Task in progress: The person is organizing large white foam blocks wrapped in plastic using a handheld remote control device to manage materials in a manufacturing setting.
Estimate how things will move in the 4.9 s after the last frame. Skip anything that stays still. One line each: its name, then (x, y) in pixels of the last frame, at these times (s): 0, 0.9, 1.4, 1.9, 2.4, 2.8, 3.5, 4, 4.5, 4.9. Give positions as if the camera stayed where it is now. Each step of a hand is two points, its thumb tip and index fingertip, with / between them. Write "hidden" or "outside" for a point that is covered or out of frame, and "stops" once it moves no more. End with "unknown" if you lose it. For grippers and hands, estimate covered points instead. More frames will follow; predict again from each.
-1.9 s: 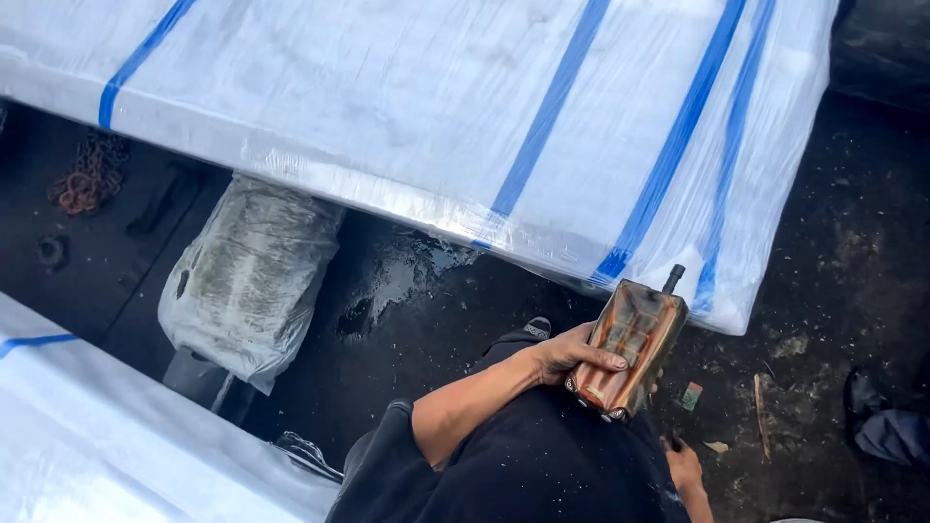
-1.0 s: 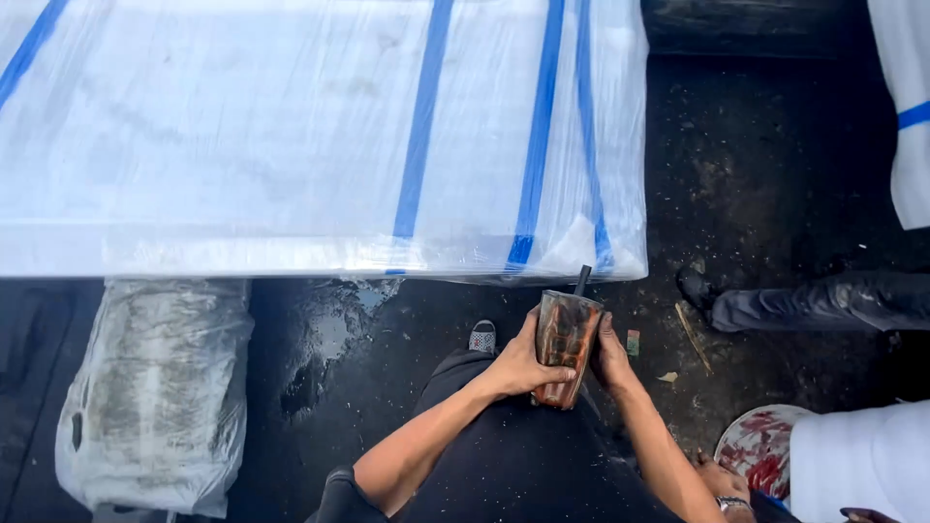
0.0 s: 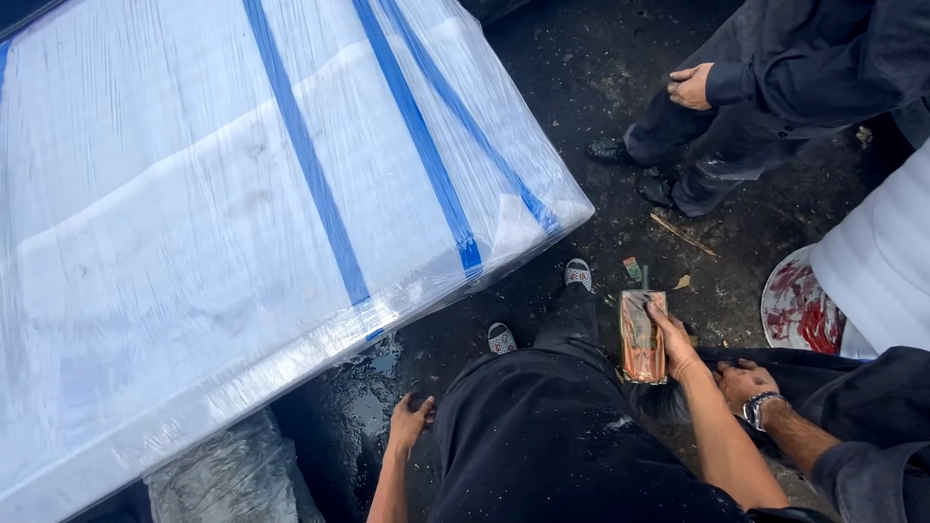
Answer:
orange remote control in plastic cover: (644, 337) (637, 380) (641, 392) (647, 399) (638, 418) (640, 375) (632, 294) (630, 273) (586, 247) (557, 256)
left hand: (432, 399)/(425, 395) (425, 381)/(426, 380) (436, 401)/(431, 405) (433, 385)/(435, 390) (444, 379)/(443, 382) (423, 406)/(423, 408) (470, 382)/(464, 387) (525, 409)/(525, 415) (575, 421)/(577, 418) (629, 431)/(633, 427)
right hand: (655, 302)/(637, 308) (633, 345)/(635, 361) (638, 356)/(639, 372) (651, 365)/(639, 382) (634, 378)/(629, 401) (632, 337)/(625, 366) (605, 266)/(623, 276) (597, 273)/(615, 271) (556, 257)/(573, 252) (532, 274)/(547, 263)

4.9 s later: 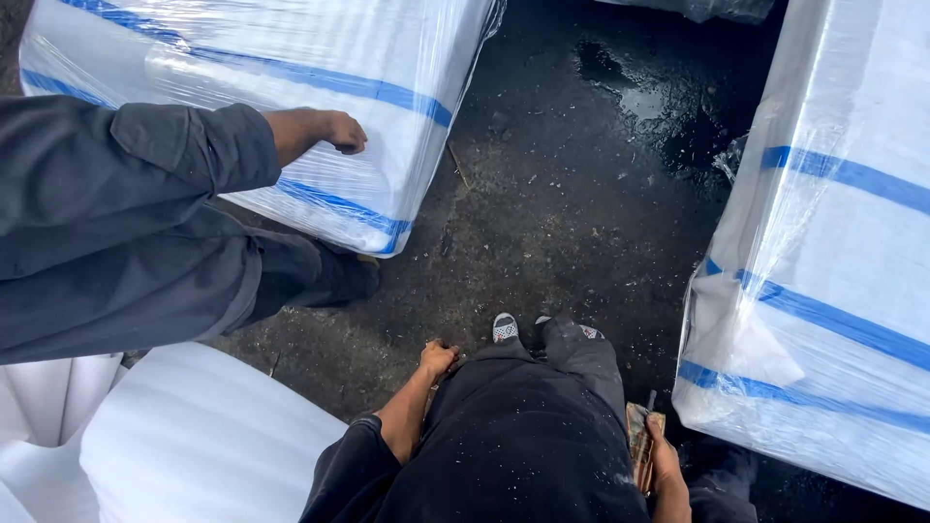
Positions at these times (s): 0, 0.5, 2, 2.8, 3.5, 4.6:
orange remote control in plastic cover: (641, 447) (666, 377) (613, 233) (602, 231) (527, 226) (526, 234)
left hand: (459, 346)/(456, 351) (465, 322)/(464, 324) (607, 257)/(592, 237) (583, 259)/(572, 233) (508, 248)/(517, 237) (517, 256)/(527, 235)
right hand: (651, 413)/(637, 430) (667, 340)/(667, 353) (622, 190)/(595, 204) (617, 189)/(591, 204) (542, 188)/(538, 197) (541, 206)/(543, 208)

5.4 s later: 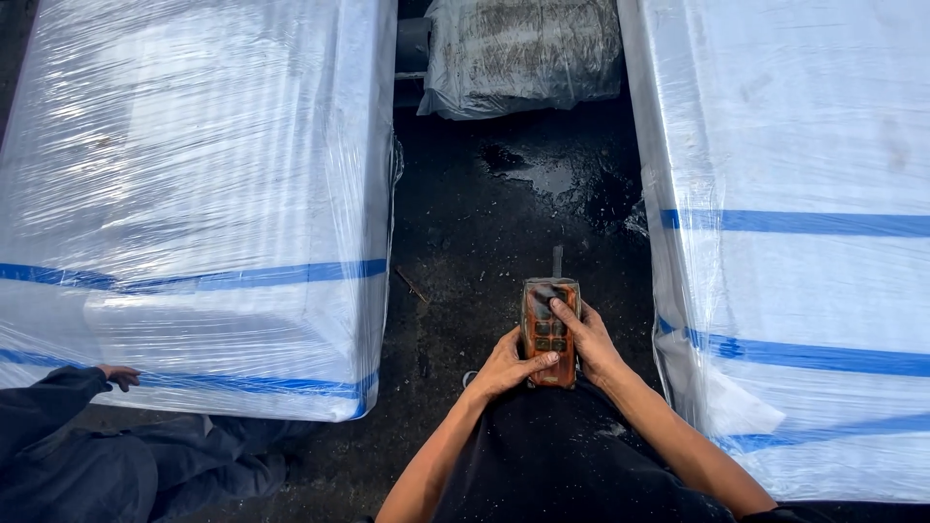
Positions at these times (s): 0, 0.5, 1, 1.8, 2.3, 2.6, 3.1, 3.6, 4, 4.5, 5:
orange remote control in plastic cover: (551, 333) (553, 333) (562, 332) (561, 337) (555, 340) (556, 341) (555, 344) (548, 348) (547, 349) (543, 367) (543, 369)
left hand: (555, 360)/(545, 329) (557, 355)/(549, 326) (567, 354)/(559, 326) (569, 353)/(563, 328) (565, 355)/(557, 335) (565, 356)/(557, 335) (562, 357)/(552, 335) (559, 360)/(548, 337) (558, 363)/(546, 337) (555, 378)/(544, 357) (552, 383)/(542, 359)
right hand: (556, 302)/(553, 297) (556, 303)/(551, 298) (565, 307)/(561, 299) (564, 310)/(558, 301) (565, 315)/(558, 302) (570, 318)/(560, 306) (564, 318)/(554, 308) (554, 319)/(545, 312) (550, 321)/(543, 313) (543, 337)/(538, 334) (546, 338)/(543, 337)

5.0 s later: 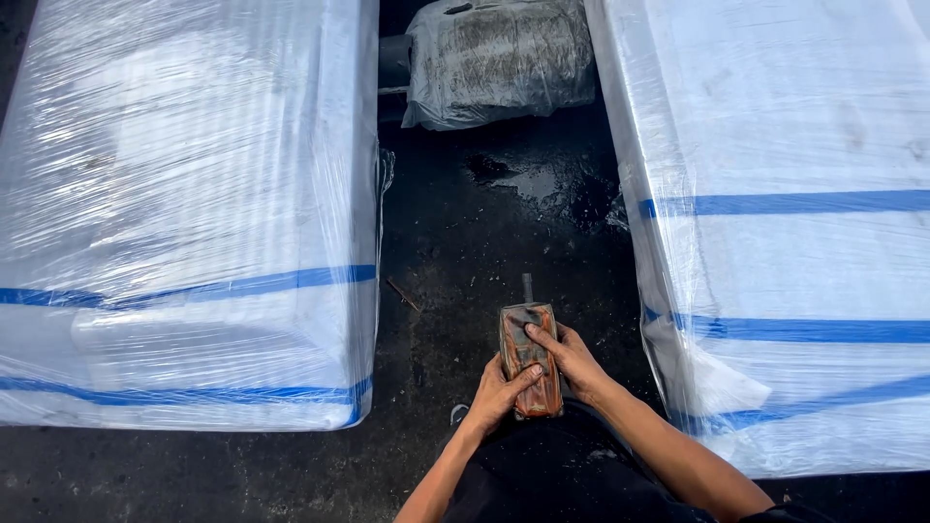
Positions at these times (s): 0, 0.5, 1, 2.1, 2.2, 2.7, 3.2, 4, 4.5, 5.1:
orange remote control in plastic cover: (530, 360) (493, 364) (486, 380) (482, 420) (468, 419) (405, 427) (291, 460) (232, 440) (226, 432) (155, 427)
left hand: (538, 371)/(530, 351) (499, 375)/(499, 359) (486, 387)/(494, 371) (484, 431)/(480, 404) (474, 433)/(471, 406) (400, 444)/(405, 411) (279, 476)/(297, 441) (221, 460)/(242, 428) (219, 445)/(240, 420) (138, 442)/(173, 416)
right hand: (530, 329)/(530, 330) (496, 334)/(495, 327) (498, 351)/(500, 340) (474, 388)/(470, 378) (461, 388)/(458, 379) (394, 400)/(402, 389) (282, 432)/(298, 416) (207, 419)/(231, 410) (198, 412)/(224, 400) (138, 395)/(171, 380)

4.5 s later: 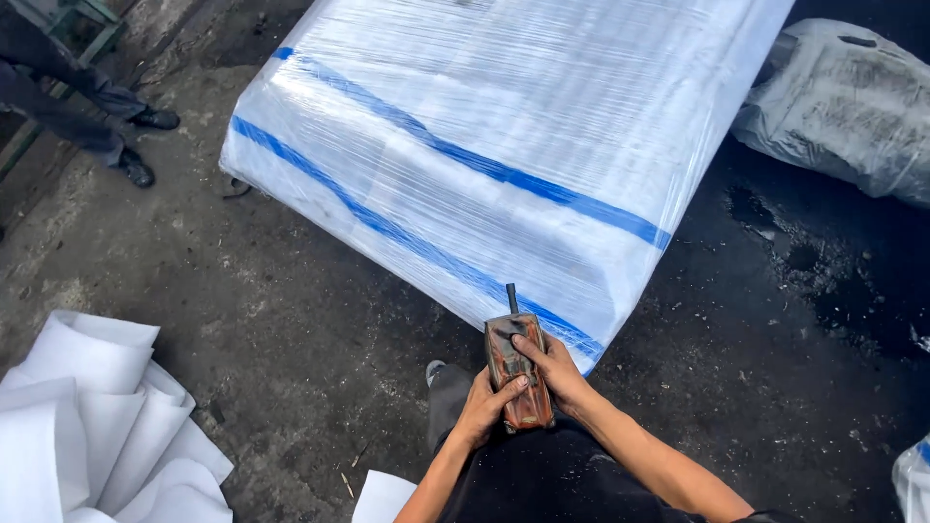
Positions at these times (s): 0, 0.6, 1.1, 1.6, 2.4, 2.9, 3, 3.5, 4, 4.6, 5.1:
orange remote control in plastic cover: (519, 372) (450, 329) (430, 329) (441, 313) (459, 307) (455, 310) (454, 311) (454, 313) stops
left hand: (523, 383)/(522, 366) (447, 337)/(456, 325) (424, 334)/(440, 325) (439, 318)/(452, 309) (453, 311)/(467, 296) (450, 316)/(464, 299) (449, 316)/(463, 299) (448, 319)/(461, 306) (450, 322)/(462, 306) stops
right hand: (518, 342)/(512, 337) (464, 295)/(467, 291) (452, 298)/(456, 296) (460, 283)/(464, 281) (475, 285)/(485, 279) (473, 288)/(481, 284) (473, 290)/(480, 285) (470, 291)/(479, 287) (479, 291)/(481, 287) stops

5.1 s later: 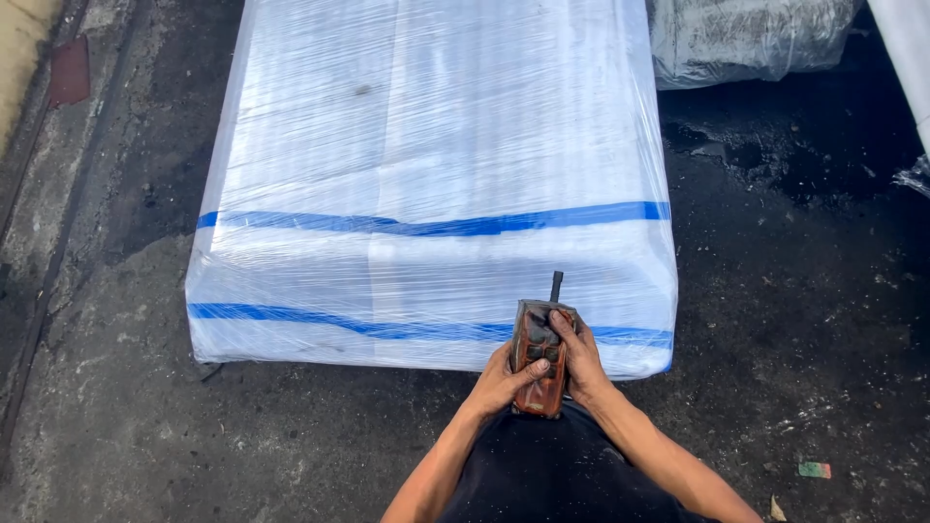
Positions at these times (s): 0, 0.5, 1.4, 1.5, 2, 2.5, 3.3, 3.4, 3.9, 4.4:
right hand: (556, 316)/(545, 312) (553, 315)/(544, 312) (550, 315)/(541, 312) (551, 316)/(542, 313) (549, 317)/(540, 315) (547, 319)/(541, 314) (547, 321)/(539, 318) (547, 321)/(540, 318) (545, 326)/(537, 321) (539, 326)/(532, 322)

